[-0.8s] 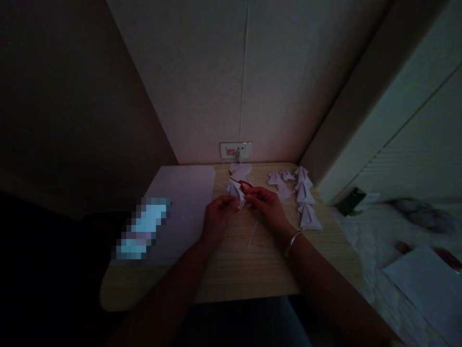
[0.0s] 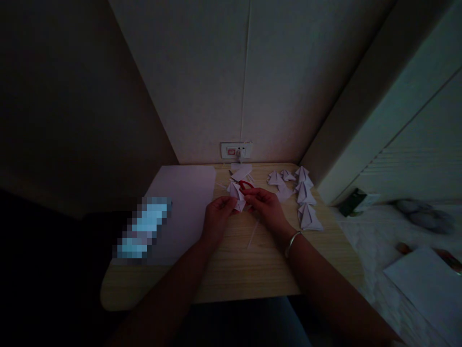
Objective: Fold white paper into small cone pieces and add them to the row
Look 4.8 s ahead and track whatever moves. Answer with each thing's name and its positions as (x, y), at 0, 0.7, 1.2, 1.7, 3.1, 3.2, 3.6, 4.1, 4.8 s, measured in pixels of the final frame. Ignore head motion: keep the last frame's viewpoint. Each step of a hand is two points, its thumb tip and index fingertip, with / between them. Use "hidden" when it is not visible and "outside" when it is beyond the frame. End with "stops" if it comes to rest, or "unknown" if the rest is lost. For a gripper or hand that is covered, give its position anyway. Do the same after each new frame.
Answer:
right hand: (245, 197)/(243, 194) (243, 204)/(241, 203) (242, 208)/(239, 207) (242, 206)/(238, 201) (244, 201)/(240, 199) (244, 198)/(241, 196) (242, 201)/(242, 204) stops

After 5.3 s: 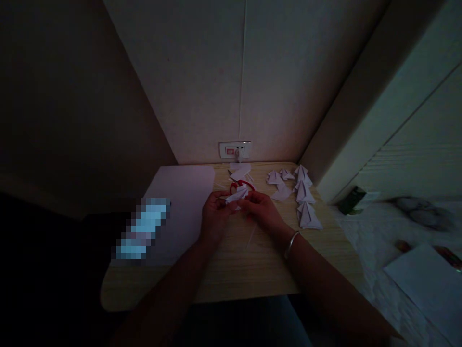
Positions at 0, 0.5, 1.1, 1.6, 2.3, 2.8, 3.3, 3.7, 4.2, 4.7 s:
folded white paper cone piece: (238, 197) (241, 198) (235, 200) (233, 202) (233, 206) (234, 213) stops
left hand: (238, 202)/(229, 194) (236, 200)/(233, 198) (233, 198)/(230, 199) stops
right hand: (240, 202)/(241, 204) (242, 200)/(242, 200) (242, 200)/(242, 193) (239, 209)/(236, 197) (240, 208)/(237, 198) (241, 206)/(243, 208) (238, 205)/(242, 204) (237, 206)/(241, 203) stops

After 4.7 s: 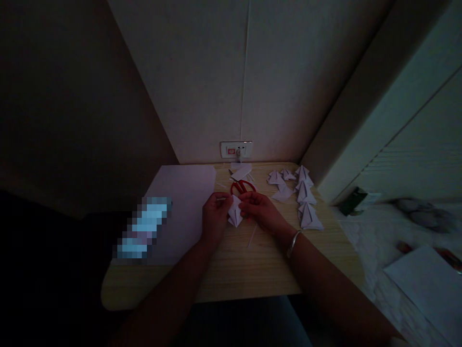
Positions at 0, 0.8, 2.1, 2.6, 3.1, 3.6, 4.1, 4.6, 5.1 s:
folded white paper cone piece: (235, 211) (237, 203) (232, 195) (231, 194) (230, 198) (230, 197) (229, 198) (228, 199) (230, 201)
left hand: (234, 197)/(229, 197) (238, 200)/(232, 193) (234, 199)/(233, 197) stops

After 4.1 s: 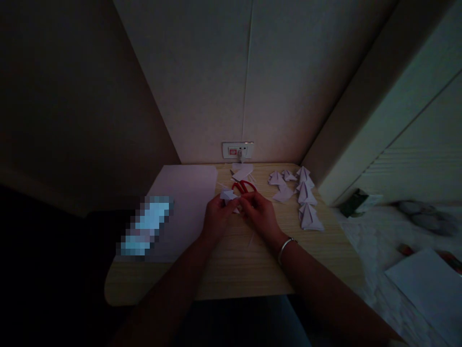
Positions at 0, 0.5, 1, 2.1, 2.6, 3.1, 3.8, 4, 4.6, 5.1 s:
right hand: (240, 199)/(241, 201) (241, 200)/(242, 207) (241, 200)/(242, 205) (240, 205)/(236, 205) (238, 205)/(240, 204) (238, 206)/(242, 204) (238, 204)/(239, 209) stops

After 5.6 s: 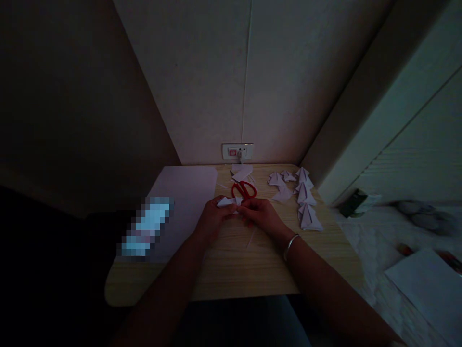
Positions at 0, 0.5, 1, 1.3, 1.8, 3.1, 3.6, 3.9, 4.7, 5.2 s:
folded white paper cone piece: (230, 202) (231, 203) (231, 200) (229, 200) (237, 196) (241, 190) (238, 191) stops
left hand: (239, 206)/(233, 203) (239, 206)/(234, 204) (240, 205)/(235, 198) (238, 204)/(233, 199) (242, 205)/(238, 192) (238, 199)/(236, 194) (236, 201)/(235, 199) (237, 203)/(234, 202) (238, 202)/(228, 202) (237, 202)/(224, 201)
right hand: (237, 208)/(241, 214) (237, 209)/(242, 214) (238, 206)/(242, 212) (236, 208)/(240, 213) (246, 203)/(243, 203) (245, 201)/(242, 198) (241, 204)/(240, 200) (241, 204)/(242, 204) (241, 203)/(249, 198) (241, 203)/(249, 196)

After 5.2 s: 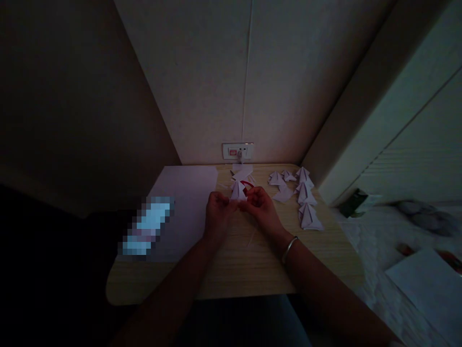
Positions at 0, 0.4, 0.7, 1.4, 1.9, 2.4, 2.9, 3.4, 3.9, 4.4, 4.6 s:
left hand: (237, 201)/(225, 200) (238, 200)/(228, 198) (238, 201)/(224, 196) (245, 203)/(239, 196) (232, 195)/(233, 188) (231, 197)/(226, 185) stops
right hand: (241, 202)/(249, 195) (244, 199)/(253, 196) (240, 202)/(246, 192) (247, 196)/(247, 188) (246, 199)/(246, 197) (244, 202)/(241, 197) (241, 206)/(238, 201) stops

